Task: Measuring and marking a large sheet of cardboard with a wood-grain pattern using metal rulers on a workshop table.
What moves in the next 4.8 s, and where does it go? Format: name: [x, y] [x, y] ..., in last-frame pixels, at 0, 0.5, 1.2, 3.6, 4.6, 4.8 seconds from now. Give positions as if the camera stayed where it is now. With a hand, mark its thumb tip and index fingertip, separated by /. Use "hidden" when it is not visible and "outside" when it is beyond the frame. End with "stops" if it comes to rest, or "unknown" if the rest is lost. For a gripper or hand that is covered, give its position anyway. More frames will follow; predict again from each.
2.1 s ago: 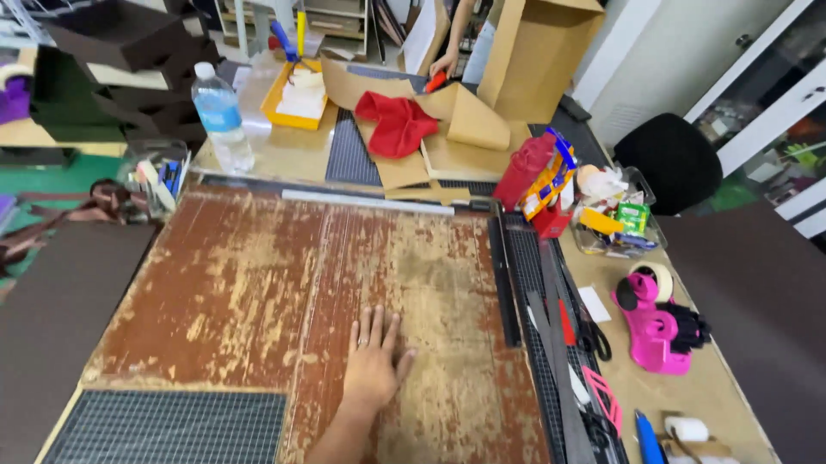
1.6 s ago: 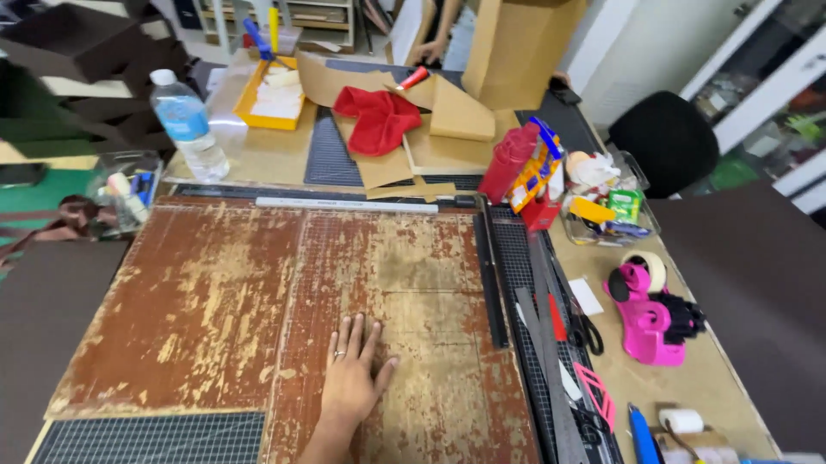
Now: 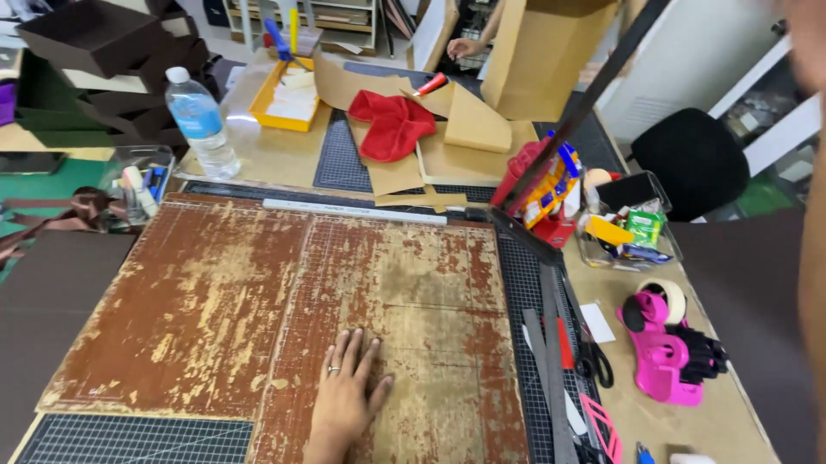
long steel ruler: [554, 361] [556, 367] [579, 401] [356, 377] stops
short steel ruler: [536, 351] [536, 351] [572, 384] [437, 327] [438, 339] [438, 356]
brown box cover with white panels and ribbons: [52, 316] [52, 316] [52, 316] [52, 316] [83, 344] [51, 320]
left hand: [392, 376]/[376, 338] [395, 377]/[377, 338] [395, 379]/[377, 342] outside outside outside

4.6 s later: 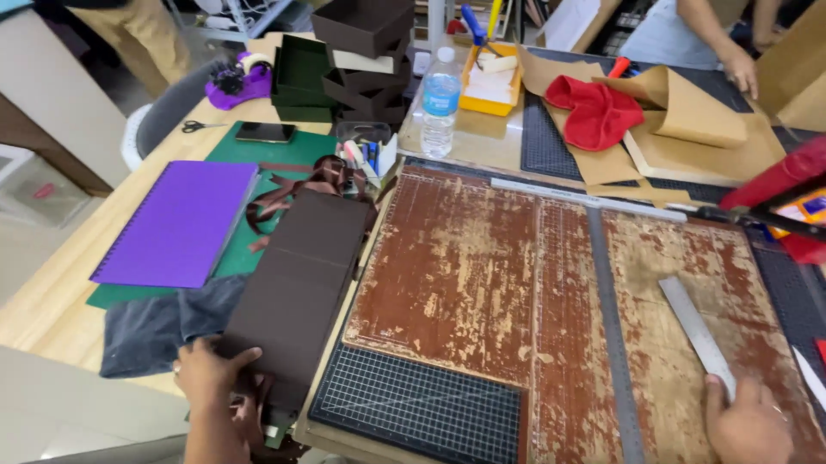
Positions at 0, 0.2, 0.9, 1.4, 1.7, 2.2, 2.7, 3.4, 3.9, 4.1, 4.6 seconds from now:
short steel ruler: [701, 342] [710, 359] [742, 373] outside outside outside outside outside outside stops
brown box cover with white panels and ribbons: [299, 290] [287, 266] [462, 289] [709, 407] [725, 409] [739, 416] stops
left hand: [257, 350]/[212, 338] [226, 324]/[202, 319] [461, 388]/[454, 351] outside outside outside/[675, 454] outside/[678, 456] outside/[668, 456] stops
right hand: [710, 377]/[739, 382] [709, 379]/[734, 375] [757, 421]/[771, 393] outside outside outside outside outside outside stops

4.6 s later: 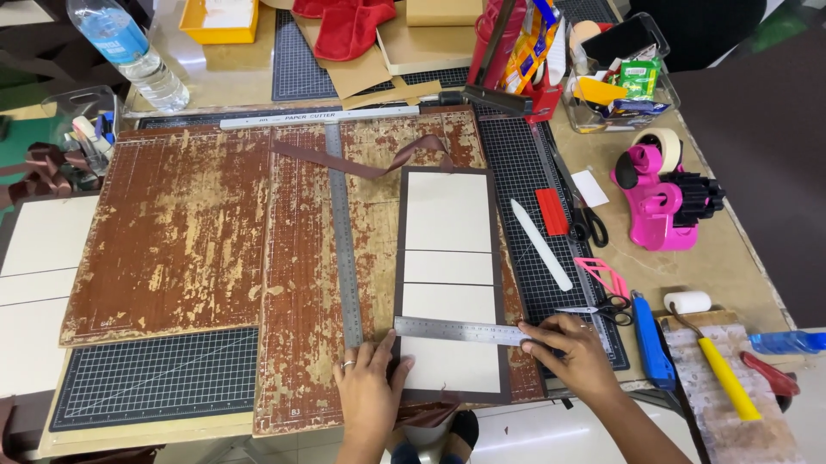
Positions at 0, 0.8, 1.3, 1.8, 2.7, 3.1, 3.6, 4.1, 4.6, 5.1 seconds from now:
short steel ruler: [490, 334] [490, 334] [489, 333] [490, 334] [489, 333] [489, 331] [489, 332] [490, 332] [503, 339] [539, 334]
left hand: [411, 359]/[389, 332] [411, 358]/[389, 332] [410, 358]/[390, 333] [411, 359]/[390, 332] [410, 357]/[390, 332] [411, 356]/[391, 332] [411, 356]/[390, 333] [412, 357]/[390, 332] [415, 360]/[390, 333] [446, 391]/[430, 362]
right hand: [529, 349]/[522, 327] [529, 348]/[522, 326] [529, 346]/[521, 325] [529, 346]/[520, 324] [528, 344]/[522, 324] [529, 344]/[522, 322] [528, 343]/[520, 322] [528, 342]/[520, 323] [532, 352]/[528, 312] [551, 404]/[564, 373]

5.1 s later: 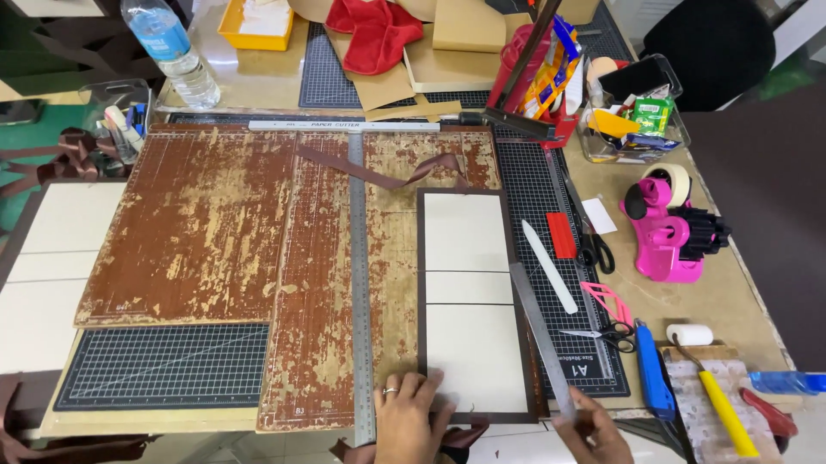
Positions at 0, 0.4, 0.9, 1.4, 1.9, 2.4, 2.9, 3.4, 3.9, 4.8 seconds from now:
short steel ruler: [546, 351] [519, 332] [521, 300] [524, 336] [513, 350] [514, 354] [520, 359] [519, 359] [521, 353] [518, 348]
brown box cover with white panels and ribbons: [471, 296] [467, 295] [460, 290] stops
left hand: [452, 400]/[438, 370] [458, 407]/[446, 370] [455, 407]/[445, 375] [486, 463]/[492, 427] [470, 332]/[477, 312] [480, 308]/[475, 282] [479, 310]/[475, 278] [480, 311]/[473, 279] [465, 311]/[461, 283] [457, 386]/[452, 357]
right hand: [555, 420]/[568, 391] [531, 393]/[544, 369] [533, 360]/[544, 336] [533, 395]/[549, 370] [527, 411]/[545, 378] [529, 413]/[553, 378] [539, 424]/[550, 396] [539, 421]/[549, 395] [545, 416]/[557, 387] [540, 411]/[554, 378]

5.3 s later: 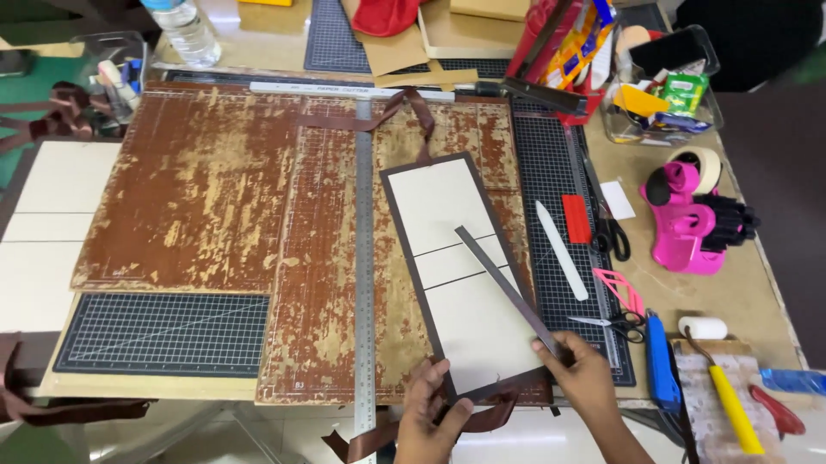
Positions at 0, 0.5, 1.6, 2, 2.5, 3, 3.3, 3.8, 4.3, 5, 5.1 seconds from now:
short steel ruler: [516, 299] [544, 292] [454, 262] [452, 263] stops
brown box cover with white panels and ribbons: [463, 271] [483, 294] [479, 285] stops
left hand: [467, 403]/[448, 363] [470, 393]/[468, 368] [401, 222]/[389, 180] [403, 223]/[393, 182] [405, 224]/[396, 187] [404, 224]/[397, 187] [404, 225]/[398, 188] [404, 224]/[398, 189] [404, 225]/[397, 187] [406, 224]/[397, 180] [406, 224]/[397, 180]
right hand: [536, 346]/[543, 343] [563, 349]/[576, 325] [466, 303]/[480, 272] [461, 303]/[475, 275] [464, 320]/[478, 293] stops

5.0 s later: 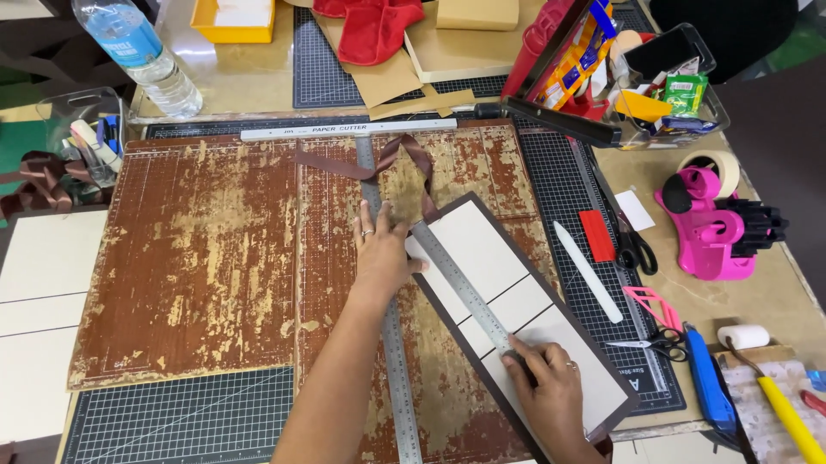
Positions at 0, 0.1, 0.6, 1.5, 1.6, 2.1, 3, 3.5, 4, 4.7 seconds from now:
short steel ruler: [475, 303] [475, 303] [475, 303] [482, 316] [482, 316] [526, 299] [531, 286] [471, 273] [482, 284] [512, 213]
brown box cover with white panels and ribbons: [511, 320] [511, 320] [511, 320] [511, 320] [511, 321] [541, 301] [533, 361] outside outside [15, 318]
left hand: [426, 264]/[410, 218] [426, 264]/[410, 218] [426, 265]/[411, 223] [430, 270]/[417, 228] [459, 310]/[441, 271] [529, 432]/[506, 388] [513, 408]/[487, 357] outside [52, 412]/[33, 365] [412, 351]/[395, 304]
right hand: [504, 365]/[510, 336] [505, 365]/[510, 337] [504, 362]/[509, 337] [517, 377]/[529, 341] [518, 378]/[529, 338] [579, 342]/[594, 300] [601, 344]/[592, 334] [542, 335]/[535, 325] [560, 348]/[554, 340] [583, 204]/[581, 209]

